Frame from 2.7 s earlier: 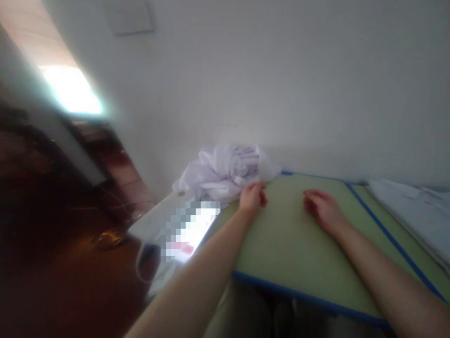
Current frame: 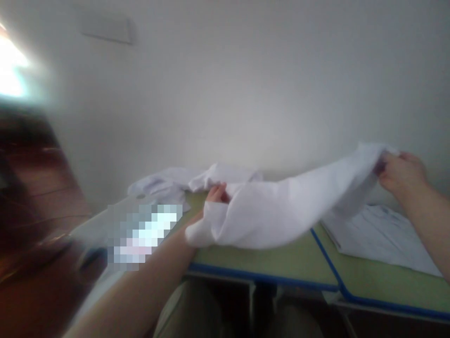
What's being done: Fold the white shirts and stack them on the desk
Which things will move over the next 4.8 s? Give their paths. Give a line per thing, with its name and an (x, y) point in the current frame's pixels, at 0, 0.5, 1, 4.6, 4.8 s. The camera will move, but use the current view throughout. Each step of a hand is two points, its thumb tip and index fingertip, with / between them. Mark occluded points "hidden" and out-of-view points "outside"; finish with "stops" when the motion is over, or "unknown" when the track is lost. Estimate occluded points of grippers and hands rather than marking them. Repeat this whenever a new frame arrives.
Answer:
white button-up shirt: (288, 207) (265, 244) (255, 267) (298, 267) (294, 259)
crumpled white shirt: (225, 176) (225, 176) (238, 197) (177, 171) (177, 171)
right hand: (370, 160)/(376, 161) (308, 198)/(309, 200) (264, 239)/(270, 228) (330, 214)/(315, 213) (338, 218)/(322, 217)

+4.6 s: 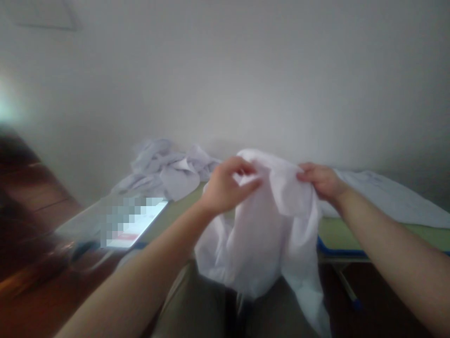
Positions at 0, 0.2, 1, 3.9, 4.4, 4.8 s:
white button-up shirt: (267, 230) (265, 225) (260, 237) hidden hidden (283, 247)
right hand: (293, 178)/(285, 181) (300, 180)/(290, 183) (258, 177)/(251, 162) unknown

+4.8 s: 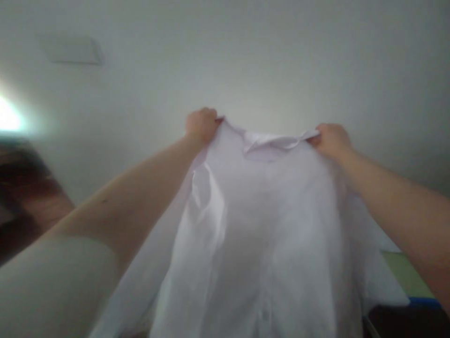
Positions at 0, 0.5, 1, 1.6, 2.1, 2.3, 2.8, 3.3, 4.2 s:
white button-up shirt: (267, 239) (275, 280) (274, 281) (266, 297) (271, 306) (270, 312) outside outside (267, 335)
left hand: (222, 119)/(214, 120) (226, 163)/(222, 164) (233, 180)/(227, 180) unknown

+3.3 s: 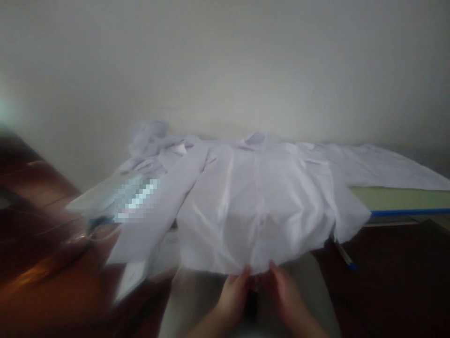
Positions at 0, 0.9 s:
white button-up shirt: (259, 205) (257, 193)
left hand: (251, 267)/(254, 277) (279, 295)/(274, 293)
right hand: (271, 263)/(264, 270) (283, 247)/(286, 267)

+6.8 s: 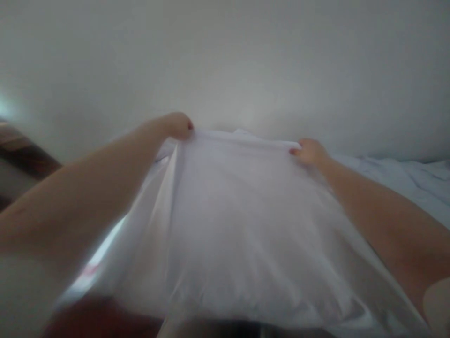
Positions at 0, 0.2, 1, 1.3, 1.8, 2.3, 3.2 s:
white button-up shirt: (243, 225) (244, 230) (260, 229) (260, 234) (262, 233) (262, 231) (275, 227)
left hand: (188, 136)/(192, 136) (190, 150)/(194, 148) unknown
right hand: (291, 152)/(297, 149) (294, 157)/(299, 153) (348, 167)/(341, 168) (376, 197)/(381, 194) outside outside outside

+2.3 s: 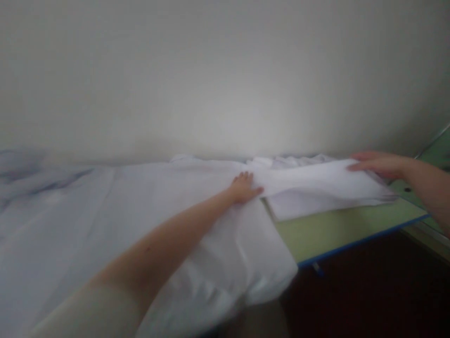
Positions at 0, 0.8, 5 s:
white button-up shirt: (197, 244) (211, 235) (168, 259)
left hand: (263, 189)/(252, 174) (257, 170)/(256, 167) (74, 190)/(65, 167)
right hand: (347, 166)/(344, 168) (370, 184)/(364, 185) (200, 168)/(201, 160)

